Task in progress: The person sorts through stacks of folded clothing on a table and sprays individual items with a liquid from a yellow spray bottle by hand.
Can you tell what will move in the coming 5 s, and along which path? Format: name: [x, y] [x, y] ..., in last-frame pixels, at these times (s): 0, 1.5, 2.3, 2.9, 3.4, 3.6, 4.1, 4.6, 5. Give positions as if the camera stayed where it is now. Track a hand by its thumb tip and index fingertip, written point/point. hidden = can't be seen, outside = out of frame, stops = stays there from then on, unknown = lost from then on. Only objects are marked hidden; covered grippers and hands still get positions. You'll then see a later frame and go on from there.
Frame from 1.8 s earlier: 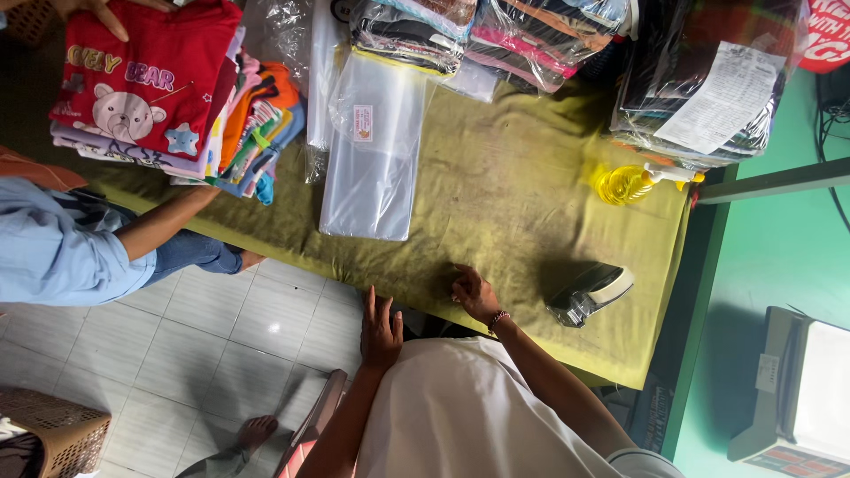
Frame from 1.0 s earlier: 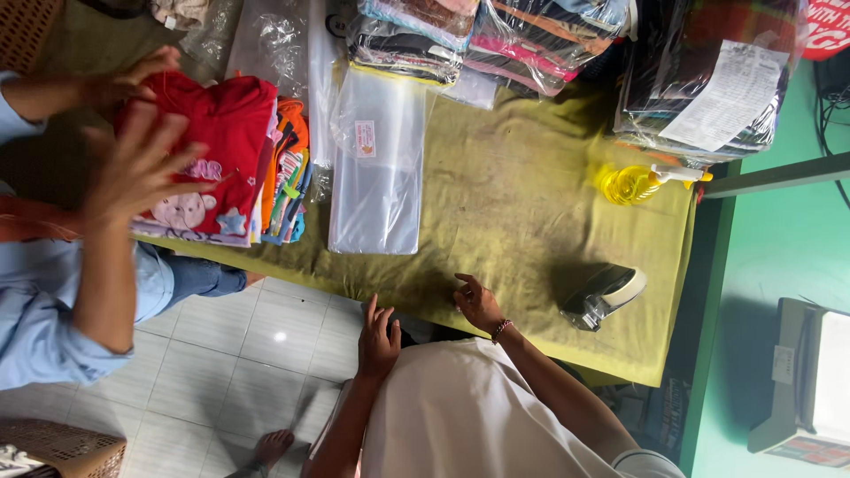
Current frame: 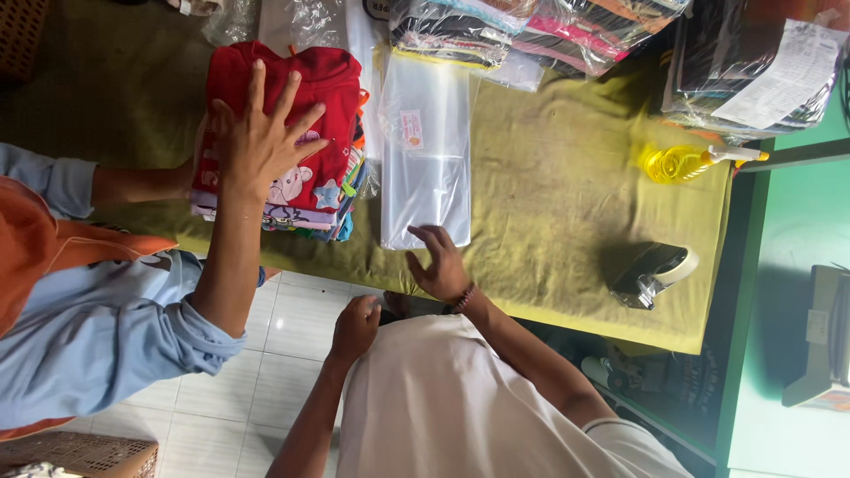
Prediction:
red bear-print T-shirt: [284, 125] [284, 125] [284, 125] [257, 105] [270, 106] [274, 108] [365, 118] [522, 170] [543, 129]
left hand: [377, 306]/[374, 299] [260, 230]/[240, 213] [220, 232]/[227, 220] [195, 223]/[220, 197] [241, 163]/[259, 132] [257, 152]/[278, 123] [276, 200]/[298, 177] [361, 170]/[384, 155] [514, 87]/[532, 79]
right hand: [410, 252]/[408, 226] [278, 217]/[235, 168] [254, 188]/[211, 144] [241, 179]/[214, 135] [248, 180]/[227, 141] [253, 189]/[230, 159] [357, 215]/[334, 183] [507, 234]/[491, 207] [537, 184]/[523, 161]

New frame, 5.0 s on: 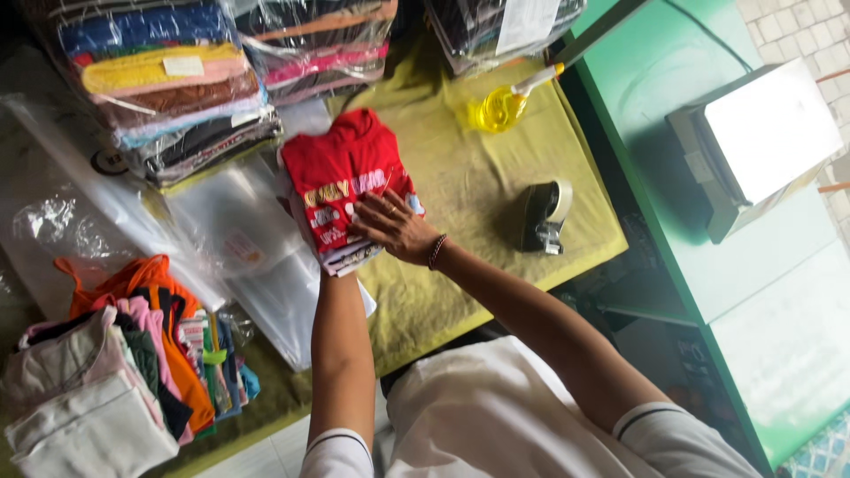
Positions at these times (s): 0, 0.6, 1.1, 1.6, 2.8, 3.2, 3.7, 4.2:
red bear-print T-shirt: [347, 179] [360, 194] [354, 196] [362, 209] stops
folded off-white garment: [86, 405] [86, 405] [86, 405] [86, 405] [96, 402] [66, 412] [67, 426] [63, 410]
left hand: [278, 176]/[294, 151] [298, 158]/[293, 159] [342, 246]/[326, 235] [255, 427]/[243, 429] [110, 473]/[111, 473] [76, 471]/[80, 476] outside outside/[96, 477]
right hand: [376, 235]/[349, 224] [381, 257]/[363, 248] [398, 274]/[359, 250] [262, 404]/[253, 393] [149, 462]/[72, 472] outside/[16, 473] outside [60, 453]/[24, 442]

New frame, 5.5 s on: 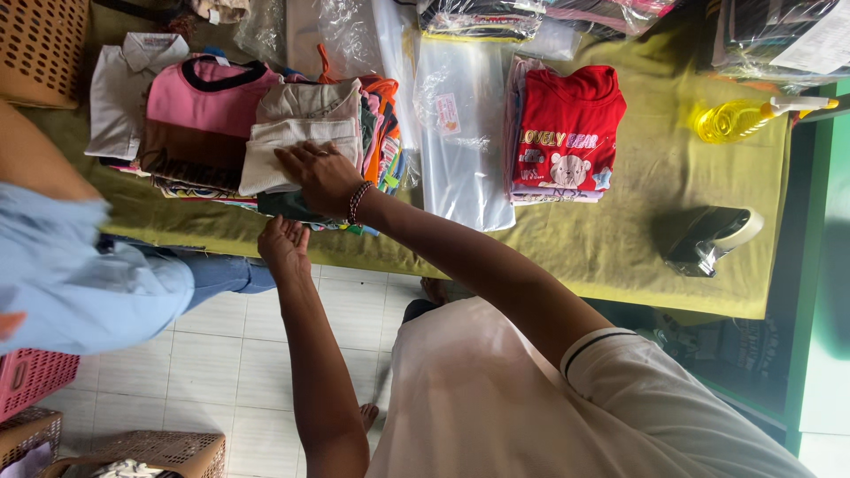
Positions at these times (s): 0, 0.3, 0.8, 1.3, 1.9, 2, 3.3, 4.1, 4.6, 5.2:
red bear-print T-shirt: [570, 129] [570, 129] [570, 129] [570, 129] [570, 129] [570, 129] [570, 129] [570, 129] [576, 119] [576, 89]
yellow spray bottle: [738, 119] [738, 119] [738, 119] [738, 119] [738, 119] [738, 119] [688, 181] [624, 243] [641, 260] [635, 250]
folded off-white garment: [303, 137] [303, 143] [301, 142] [302, 168] stops
left hand: [279, 214]/[283, 218] [284, 189]/[280, 197] [273, 185]/[275, 192] [250, 209]/[224, 209] [423, 191]/[414, 177] [461, 207]/[457, 194] [547, 254]/[547, 245] [566, 241]/[568, 240] [593, 181]/[607, 148] [565, 116]/[563, 110]
right hand: [294, 187]/[275, 148] [301, 201]/[277, 159] [303, 202]/[276, 158] [319, 222]/[284, 171] [609, 272]/[610, 259] [646, 269]/[648, 263] [701, 168]/[704, 147] [631, 226]/[636, 209] [656, 247]/[658, 226] [647, 232]/[648, 210]

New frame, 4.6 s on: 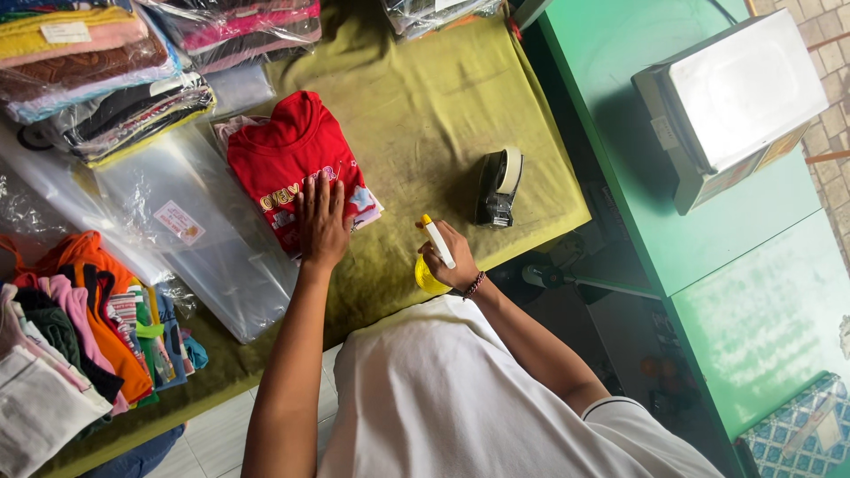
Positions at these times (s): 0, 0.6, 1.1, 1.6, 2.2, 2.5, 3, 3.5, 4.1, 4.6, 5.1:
red bear-print T-shirt: [299, 166] [263, 150] [264, 149] [297, 163] [287, 153] [263, 123] [408, 120] [410, 138] stops
maroon pleated skirt: hidden [334, 182] [334, 182] [334, 182] [334, 182] [334, 182] [334, 182] [322, 173] [308, 167] [181, 218] [242, 281]
yellow spray bottle: [433, 262] [417, 261] [397, 263] [441, 257] [456, 266] [464, 274] [498, 279] [486, 275] [464, 283] [443, 277] [405, 268]
left hand: [353, 212]/[339, 180] [251, 197]/[253, 185] [264, 196]/[264, 190] [348, 218]/[337, 171] [331, 192]/[332, 161] [269, 97]/[272, 97] [455, 170]/[458, 131] [346, 231]/[334, 179] [322, 212]/[324, 174] [209, 260]/[182, 232] [292, 314]/[283, 287]
right hand: [430, 250]/[420, 230] [408, 247]/[395, 228] [383, 250]/[372, 231] [431, 246]/[426, 230] [449, 251]/[447, 240] [463, 261]/[441, 240] [497, 262]/[486, 247] [477, 262]/[469, 254] [453, 270]/[442, 258] [432, 264]/[419, 253] [384, 257]/[374, 245]

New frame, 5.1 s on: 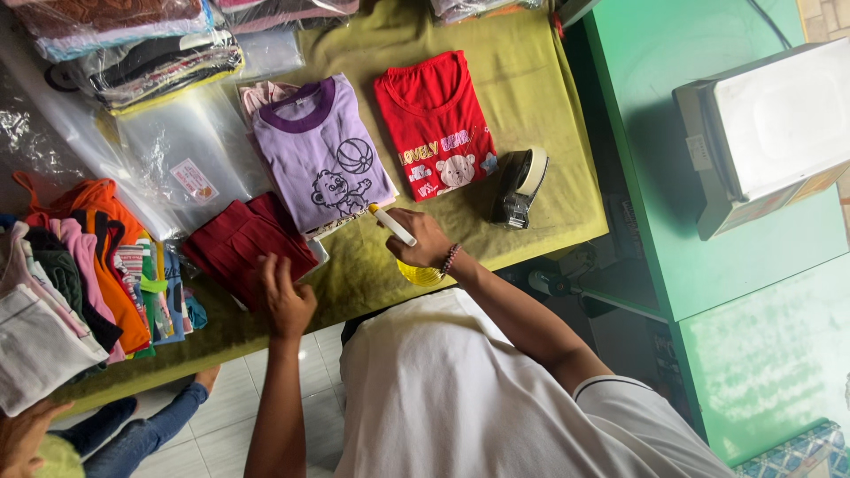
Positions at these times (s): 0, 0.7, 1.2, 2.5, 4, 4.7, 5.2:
folded shirts with lilac T-shirt on top: [323, 154] [323, 154] [315, 134] [324, 138] [340, 149] [310, 116] [339, 144]
yellow spray bottle: [413, 256] [441, 250] [405, 249] [419, 257] [447, 245] [419, 255] [439, 232]
left hand: [294, 286]/[288, 258] [371, 191]/[366, 168] [278, 171]/[286, 165] [296, 162]/[293, 159] [382, 210]/[362, 171] [287, 152]/[276, 148] [386, 215]/[370, 173]
right hand: [393, 242]/[385, 229] [427, 235]/[425, 216] [387, 231]/[380, 220] [393, 245]/[391, 233] [430, 228]/[431, 211] [391, 243]/[385, 228] [427, 215]/[427, 199]

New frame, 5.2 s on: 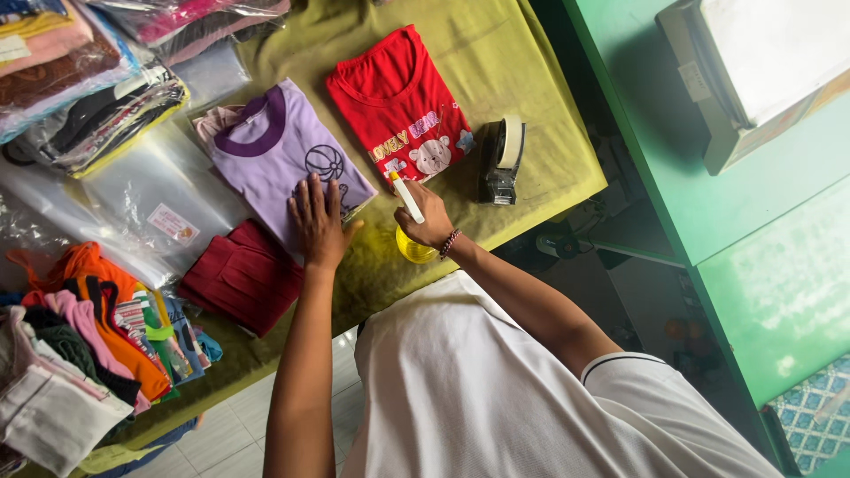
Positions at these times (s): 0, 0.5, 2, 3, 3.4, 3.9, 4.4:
folded shirts with lilac T-shirt on top: [290, 162] [289, 162] [272, 151] [296, 164] [296, 164] [286, 157] [270, 161]
yellow spray bottle: [414, 230] [425, 235] [436, 229] [488, 57] stops
left hand: [362, 218]/[334, 181] [345, 222]/[324, 175] [314, 205]/[299, 193] [347, 223]/[322, 190] [342, 229]/[319, 192] [319, 227]/[304, 187] [304, 237]/[281, 230]
right hand: [401, 212]/[397, 196] [408, 214]/[408, 200] [419, 213]/[422, 203] [485, 20]/outside [475, 30]/outside [395, 170]/[408, 114] [294, 190]/[297, 188]

